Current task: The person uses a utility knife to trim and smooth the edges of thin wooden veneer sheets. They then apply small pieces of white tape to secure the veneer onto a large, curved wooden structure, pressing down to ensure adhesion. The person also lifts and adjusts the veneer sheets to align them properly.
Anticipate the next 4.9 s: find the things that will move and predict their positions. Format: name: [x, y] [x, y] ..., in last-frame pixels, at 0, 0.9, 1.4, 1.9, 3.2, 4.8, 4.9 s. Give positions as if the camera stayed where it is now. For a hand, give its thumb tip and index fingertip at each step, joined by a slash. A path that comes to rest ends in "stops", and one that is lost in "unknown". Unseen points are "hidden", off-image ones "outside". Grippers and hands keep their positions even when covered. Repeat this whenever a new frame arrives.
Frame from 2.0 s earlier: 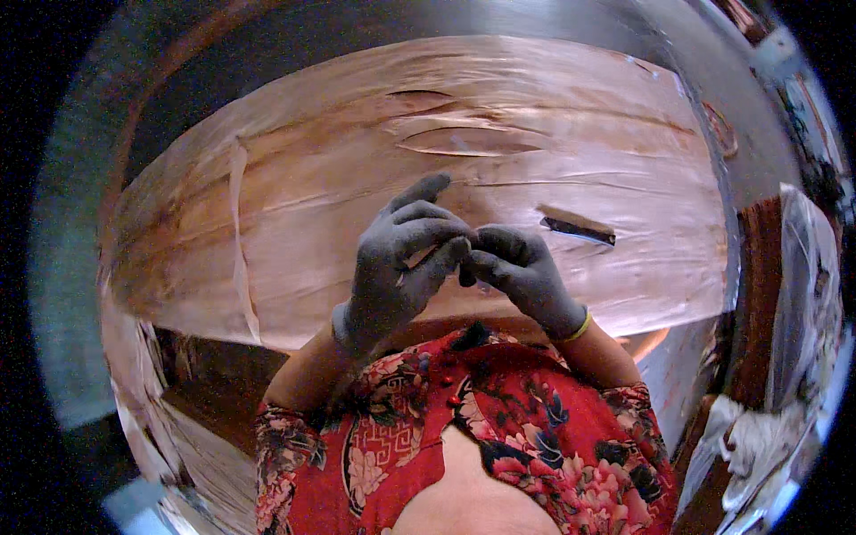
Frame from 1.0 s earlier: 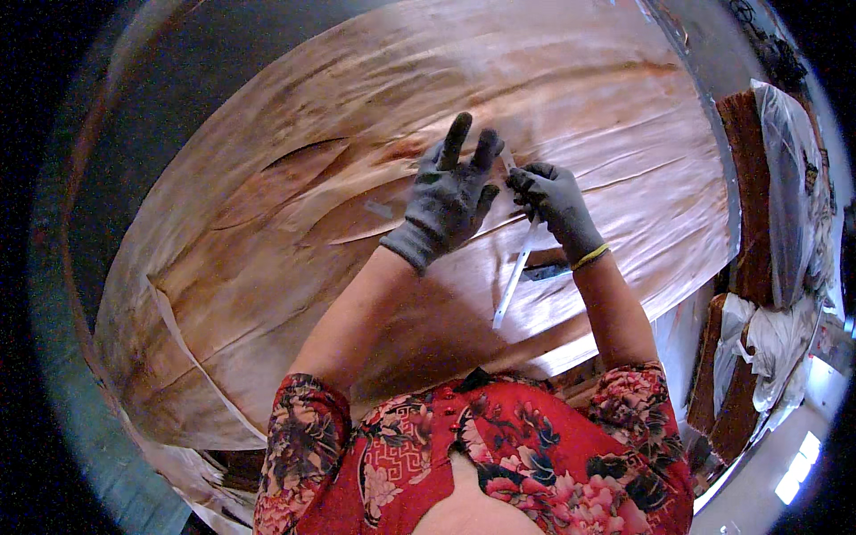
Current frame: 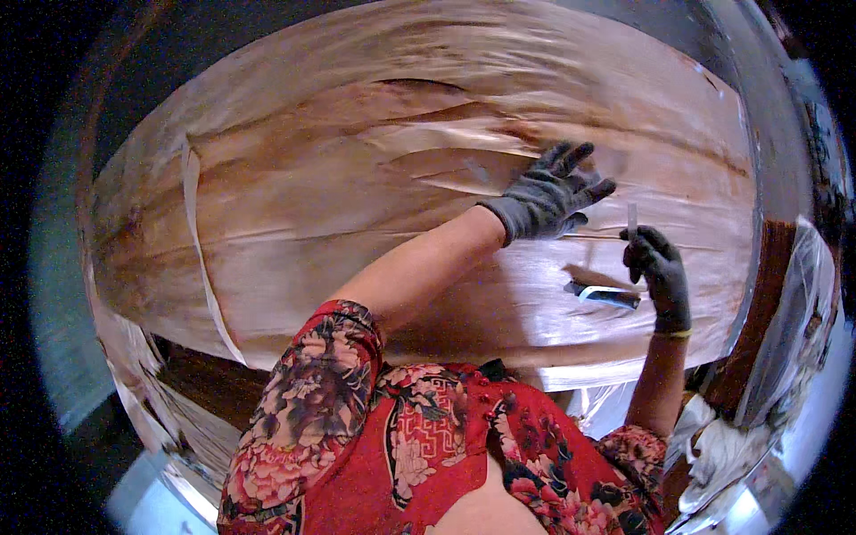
white tape strip: [633, 225] [450, 206] [439, 200] [471, 219] [575, 188] [496, 165] [496, 160]
left hand: [577, 217]/[604, 188] [418, 162]/[415, 127] [427, 161]/[427, 140] [431, 178]/[422, 144] [510, 230]/[537, 202] [492, 186]/[510, 157] [484, 175]/[503, 150]
right hand: [635, 237]/[623, 237] [432, 174]/[423, 177] [440, 209]/[430, 217] [482, 223]/[480, 240] [581, 186]/[575, 204] [501, 185]/[498, 187] [508, 176]/[496, 176]

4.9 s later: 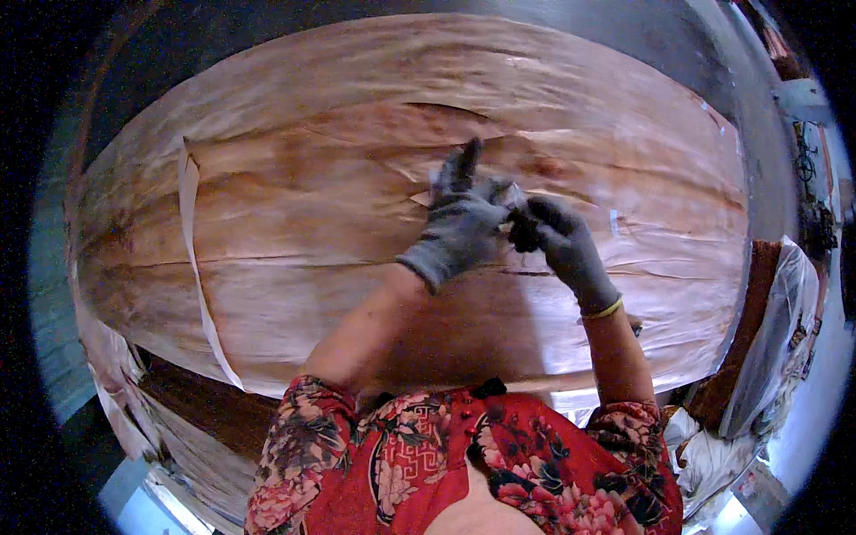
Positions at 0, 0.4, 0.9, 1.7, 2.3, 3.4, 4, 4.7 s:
white tape strip: [515, 199] [502, 157] [496, 159] [491, 144] [492, 155] [350, 107] [329, 137] [316, 122]
left hand: [500, 213]/[521, 188] [497, 152]/[492, 170] [472, 125]/[472, 138] [480, 116]/[476, 103] [489, 149]/[489, 95] [308, 130]/[259, 101] [313, 120]/[295, 95] [323, 121]/[320, 102]
right hand: [527, 217]/[515, 216] [512, 188]/[492, 135] [525, 169]/[498, 168] [490, 170]/[488, 191] [489, 169]/[491, 190] [378, 106]/[375, 116] [362, 137]/[362, 149] [342, 122]/[345, 133]

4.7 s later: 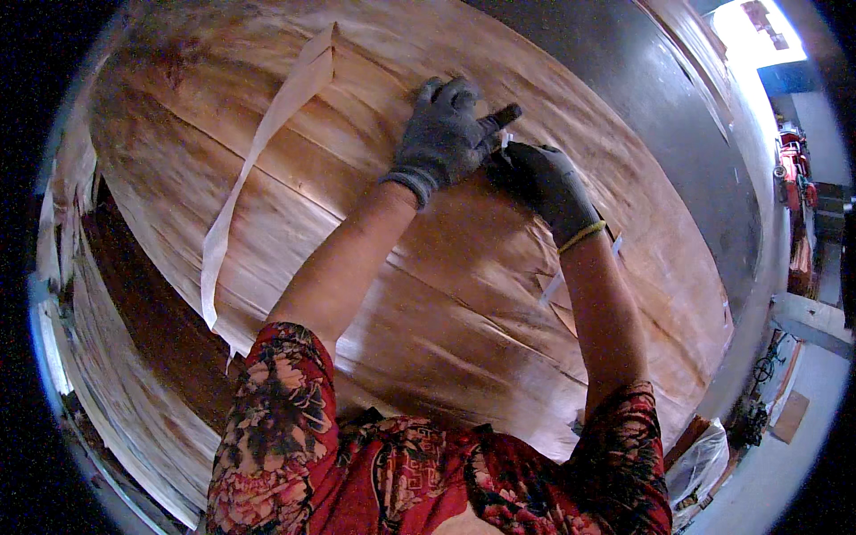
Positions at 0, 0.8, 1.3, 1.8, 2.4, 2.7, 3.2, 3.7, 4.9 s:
left hand: [498, 138]/[506, 119] [494, 138]/[506, 127] [483, 153]/[497, 122] [514, 158]/[517, 104] [513, 161]/[517, 113] [505, 154]/[509, 108] [491, 143]/[494, 97] [519, 308]/[547, 270] [469, 141]/[469, 95]
right hand: [509, 151]/[500, 160] [511, 195]/[495, 154] [603, 235]/[616, 201] [594, 185]/[632, 171] [604, 213]/[639, 196] [527, 273]/[572, 240] [615, 310]/[648, 304] [578, 380]/[611, 373] [602, 328]/[613, 318]

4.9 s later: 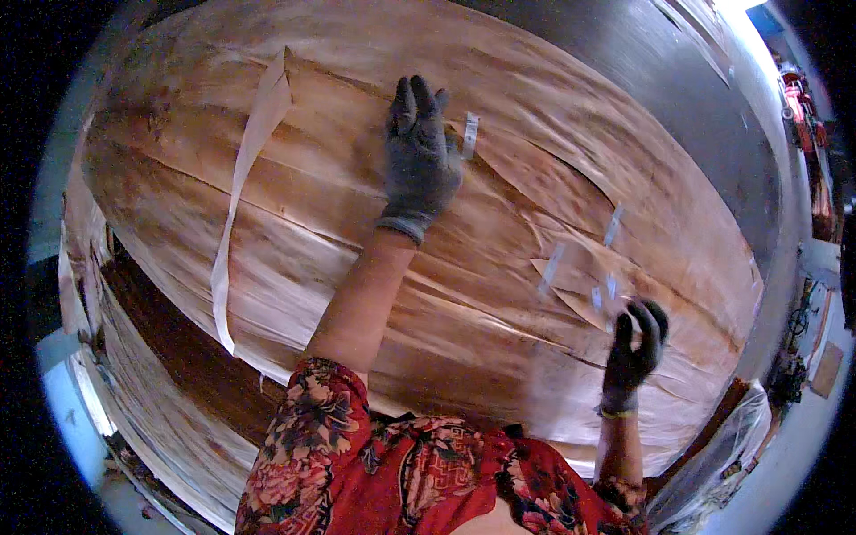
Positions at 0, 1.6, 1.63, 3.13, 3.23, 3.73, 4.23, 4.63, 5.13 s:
thin pointed veneer scrap: hidden hidden hidden [522, 169] [522, 169] [552, 130] [567, 127] [621, 119] [778, 238]
left hand: [446, 133]/[434, 85] [442, 137]/[421, 72] [443, 137]/[422, 73] [476, 153]/[464, 83] [475, 153]/[467, 83] [473, 146]/[455, 73] [455, 131]/[426, 68] [446, 120]/[403, 69] [452, 129]/[414, 72]
right hand: [622, 315]/[632, 304] [506, 137]/[502, 135] [505, 135]/[503, 135] [563, 178]/[603, 127] [539, 195]/[565, 144] [549, 183]/[556, 152] [551, 171]/[563, 166] [599, 155]/[603, 143] [786, 240]/[806, 221]

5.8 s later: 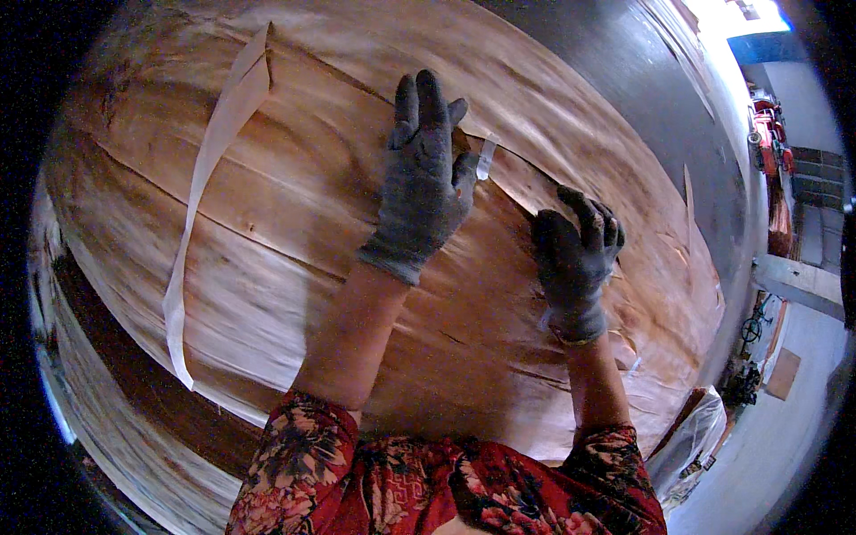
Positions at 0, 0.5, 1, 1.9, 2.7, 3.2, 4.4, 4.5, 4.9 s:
leaf-shaped veneer patch: [526, 186] [540, 191] [525, 186] hidden [513, 199] stops
left hand: [467, 153]/[426, 78] [451, 149]/[438, 81] [458, 150]/[448, 82] [484, 153]/[467, 73] [467, 151]/[449, 75] [480, 160]/[455, 73] [575, 251]/[616, 205] [575, 250]/[608, 214] [576, 247]/[592, 227]
right hand: [544, 223]/[552, 217] [556, 229]/[561, 225] [538, 218]/[546, 218] [532, 209]/[505, 166] [558, 176]/[550, 130] [660, 222]/[692, 207] [627, 246]/[630, 240] [626, 246]/[630, 241] [615, 234]/[626, 226]

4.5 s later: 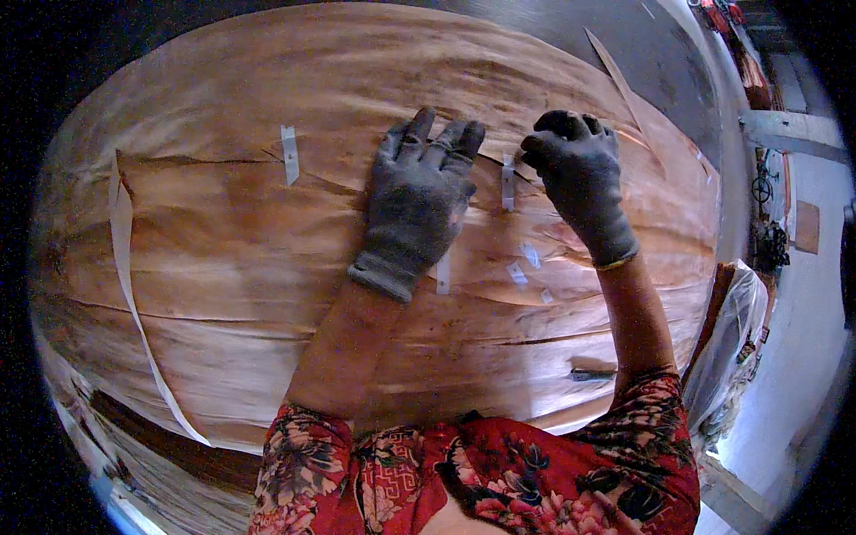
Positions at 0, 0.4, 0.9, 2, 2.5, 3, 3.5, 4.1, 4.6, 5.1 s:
short white tape piece: [508, 182] [508, 182] [508, 182] [508, 182] [508, 182] [511, 182] [517, 198] [525, 218] [526, 182] [534, 187]
left hand: [467, 185]/[481, 127] [466, 181]/[477, 150] [468, 176]/[479, 147] [470, 175]/[476, 146] [484, 192]/[480, 146] [486, 192]/[482, 143] [479, 187]/[485, 150] [485, 188]/[485, 150] [490, 196]/[482, 141] [490, 188]/[477, 137]
right hand: [535, 153]/[535, 145] [514, 144]/[524, 130] [534, 154]/[528, 138] [531, 197]/[543, 178] [537, 184]/[542, 178] [522, 177]/[531, 154] [519, 199]/[525, 192] [537, 227]/[548, 220] [546, 180]/[554, 173] [552, 189]/[560, 179]

